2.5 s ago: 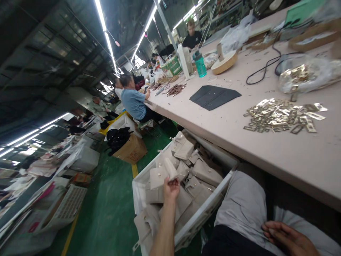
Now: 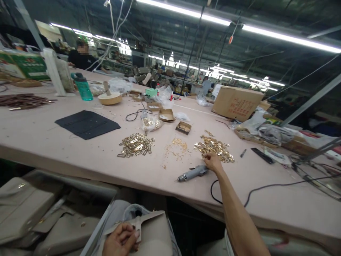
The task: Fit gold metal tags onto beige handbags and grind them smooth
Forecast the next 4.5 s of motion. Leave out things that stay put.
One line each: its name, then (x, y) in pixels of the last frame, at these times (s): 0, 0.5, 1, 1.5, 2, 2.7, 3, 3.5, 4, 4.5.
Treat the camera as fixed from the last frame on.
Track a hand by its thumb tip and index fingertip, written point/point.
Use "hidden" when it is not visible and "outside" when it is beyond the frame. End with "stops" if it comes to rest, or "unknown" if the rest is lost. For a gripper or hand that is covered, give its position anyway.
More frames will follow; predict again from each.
gold metal tag: (208, 156) (143, 225) (138, 232) (140, 237) (139, 237) (140, 224) (138, 223) (140, 225) (138, 228) (139, 223)
right hand: (205, 160)/(206, 161) (148, 223)/(148, 218) (139, 228)/(139, 229) (138, 230)/(141, 228) (141, 241)/(137, 235) (143, 217)/(145, 228) (141, 220)/(141, 229) (142, 212)/(142, 230) (140, 219)/(141, 226) (139, 218)/(143, 228)

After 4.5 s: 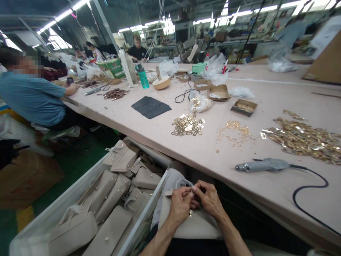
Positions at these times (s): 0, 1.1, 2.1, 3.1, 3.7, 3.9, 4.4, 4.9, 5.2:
beige handbag: (192, 220) (188, 207) (186, 213) (186, 211) (188, 214) (188, 214) stops
gold slotted backing plate: hidden hidden (187, 144) (190, 189) stops
left hand: (196, 191)/(196, 192) (190, 188)/(191, 191) (189, 186)/(190, 190) (192, 188)/(196, 189) (193, 190)/(196, 190) stops
right hand: (193, 186)/(196, 195) (193, 142)/(194, 143) (190, 145)/(186, 143) (192, 183)/(192, 185) (192, 183)/(193, 184) (192, 183)/(192, 184) (194, 186)/(190, 184) stops

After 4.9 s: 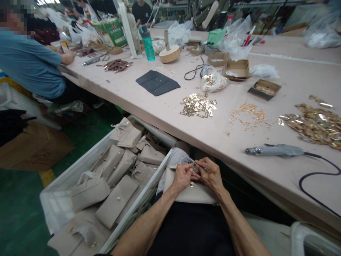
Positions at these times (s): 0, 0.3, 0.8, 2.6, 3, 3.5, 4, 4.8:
beige handbag: (191, 188) (192, 189) (194, 188) (199, 182) (198, 181) (197, 181) (198, 183) (196, 190)
grey corded rotary tool: (275, 151) (275, 151) (275, 151) hidden (275, 129) (276, 130) (279, 134) (229, 155)
right hand: (199, 165)/(194, 163) (198, 165)/(194, 164) (251, 147)/(256, 145) unknown

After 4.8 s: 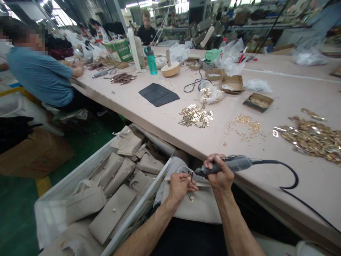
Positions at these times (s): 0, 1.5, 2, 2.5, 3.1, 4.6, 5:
beige handbag: (193, 201) (190, 203) (187, 201) (184, 199) (192, 203) stops
grey corded rotary tool: (224, 166) (224, 170) (225, 171) (226, 173) (225, 171) (213, 171) (209, 167)

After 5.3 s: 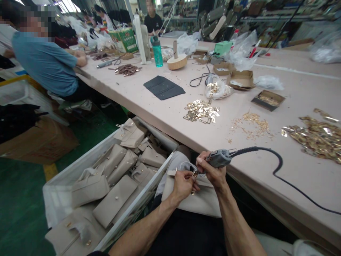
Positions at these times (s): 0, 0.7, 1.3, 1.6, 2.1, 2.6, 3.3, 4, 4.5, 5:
beige handbag: (193, 196) (193, 192) (194, 191) (195, 189) (194, 187) (194, 188) (194, 189) stops
grey corded rotary tool: (215, 160) (283, 169) (282, 147) (276, 142) (272, 139) (272, 139) (273, 140) (275, 144) stops
left hand: (198, 177)/(198, 178) (199, 173)/(199, 172) (199, 171)/(197, 170) stops
right hand: (198, 160)/(201, 163) (269, 159)/(267, 162) (287, 136)/(286, 139) (279, 132)/(279, 136) (272, 129)/(273, 132) (273, 129)/(273, 132) (274, 130)/(274, 134) (277, 134)/(275, 136) stops

